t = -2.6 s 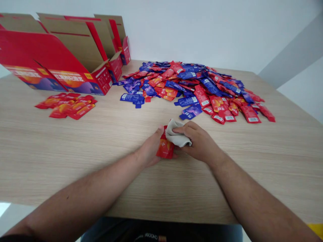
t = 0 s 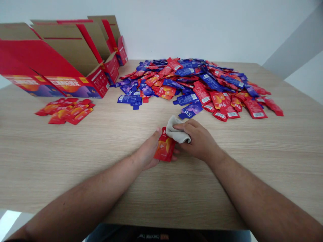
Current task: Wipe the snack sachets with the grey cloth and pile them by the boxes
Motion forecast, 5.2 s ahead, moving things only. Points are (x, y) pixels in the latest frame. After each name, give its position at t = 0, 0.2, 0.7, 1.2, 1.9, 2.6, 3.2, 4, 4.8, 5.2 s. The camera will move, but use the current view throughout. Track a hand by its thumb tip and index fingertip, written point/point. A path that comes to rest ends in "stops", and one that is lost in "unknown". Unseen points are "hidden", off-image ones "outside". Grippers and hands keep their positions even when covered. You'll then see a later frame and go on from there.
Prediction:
left hand: (159, 127)/(176, 136) (160, 127)/(176, 136) (159, 125)/(177, 136) (160, 126)/(178, 134) (159, 127)/(178, 133) (159, 127)/(175, 136) (156, 124)/(167, 126) (157, 126)/(174, 131) (158, 126)/(176, 130) (158, 127)/(172, 129)
right hand: (178, 141)/(171, 128) (177, 142)/(170, 130) (179, 140)/(173, 127) (176, 145)/(168, 132) (169, 154)/(162, 141) (168, 162)/(159, 153) (175, 152)/(168, 140) (169, 158)/(160, 146) (169, 152)/(162, 139) (177, 152)/(169, 142)

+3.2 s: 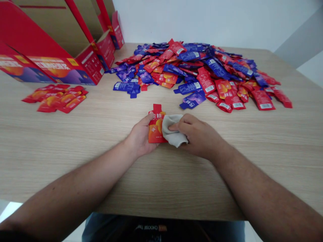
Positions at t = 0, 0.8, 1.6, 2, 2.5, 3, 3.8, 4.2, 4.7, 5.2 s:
left hand: (154, 114)/(167, 116) (156, 116)/(174, 122) (157, 115)/(177, 120) (157, 117)/(171, 119) (157, 116)/(175, 120) (160, 117)/(180, 124) (158, 115)/(180, 125) (160, 116)/(179, 126) (158, 116)/(182, 124) (160, 127)/(173, 121)
right hand: (175, 143)/(167, 131) (168, 149)/(159, 137) (168, 144)/(161, 130) (177, 143)/(168, 133) (174, 146)/(166, 134) (176, 135)/(169, 122) (173, 157)/(162, 151) (182, 128)/(176, 116) (176, 151)/(164, 144) (188, 119)/(185, 109)

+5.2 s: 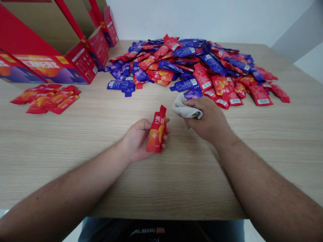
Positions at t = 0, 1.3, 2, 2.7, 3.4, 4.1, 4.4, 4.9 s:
left hand: (155, 126)/(169, 120) (152, 115)/(172, 120) (152, 113)/(174, 118) (149, 109)/(167, 118) (149, 111)/(168, 118) (148, 111)/(161, 117) stops
right hand: (185, 117)/(180, 107) (169, 135)/(161, 124) (166, 145)/(157, 134) (163, 152)/(152, 142) (163, 146)/(154, 134) (165, 146)/(158, 135) (167, 145)/(159, 134) (168, 141)/(161, 130)

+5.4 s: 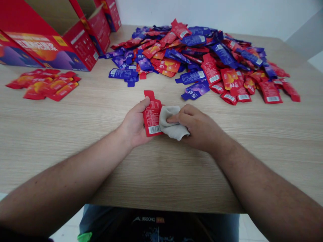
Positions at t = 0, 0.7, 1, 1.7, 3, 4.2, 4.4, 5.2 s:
left hand: (150, 100)/(160, 104) (155, 104)/(174, 109) (154, 103)/(176, 110) (154, 104)/(177, 108) (159, 102)/(179, 117) (160, 101)/(179, 120) (159, 99)/(178, 118) (160, 101)/(180, 116)
right hand: (172, 136)/(165, 125) (168, 135)/(161, 122) (167, 135)/(161, 121) (171, 131)/(165, 117) (178, 122)/(172, 108) (179, 121)/(173, 108) (174, 128)/(167, 114) (175, 126)/(169, 112)

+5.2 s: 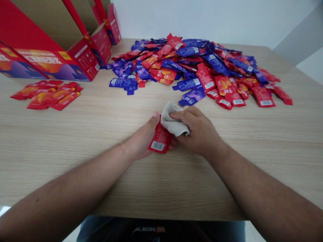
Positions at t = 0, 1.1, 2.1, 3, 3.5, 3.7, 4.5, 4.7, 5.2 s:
right hand: (174, 131)/(167, 118) (169, 154)/(157, 148) (177, 128)/(169, 116) (172, 131)/(165, 120) (174, 128)/(167, 116) (175, 128)/(168, 118) (172, 146)/(161, 136) (175, 136)/(168, 123) (172, 146)/(162, 135)

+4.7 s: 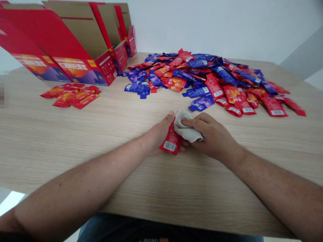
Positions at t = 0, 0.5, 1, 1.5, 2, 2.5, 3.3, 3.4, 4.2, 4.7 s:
left hand: (173, 114)/(191, 126) (174, 113)/(191, 127) (171, 113)/(193, 123) (173, 112)/(193, 126) (173, 112)/(193, 127) (168, 116)/(182, 119) (173, 119)/(189, 125) (171, 117)/(188, 124) (166, 116)/(184, 120) (170, 112)/(184, 123)
right hand: (186, 139)/(180, 126) (183, 148)/(174, 137) (184, 146)/(176, 134) (185, 149)/(174, 142) (184, 149)/(175, 138) (194, 122)/(191, 113) (189, 137)/(181, 123) (182, 148)/(175, 133) (185, 152)/(174, 144) (184, 145)/(176, 134)

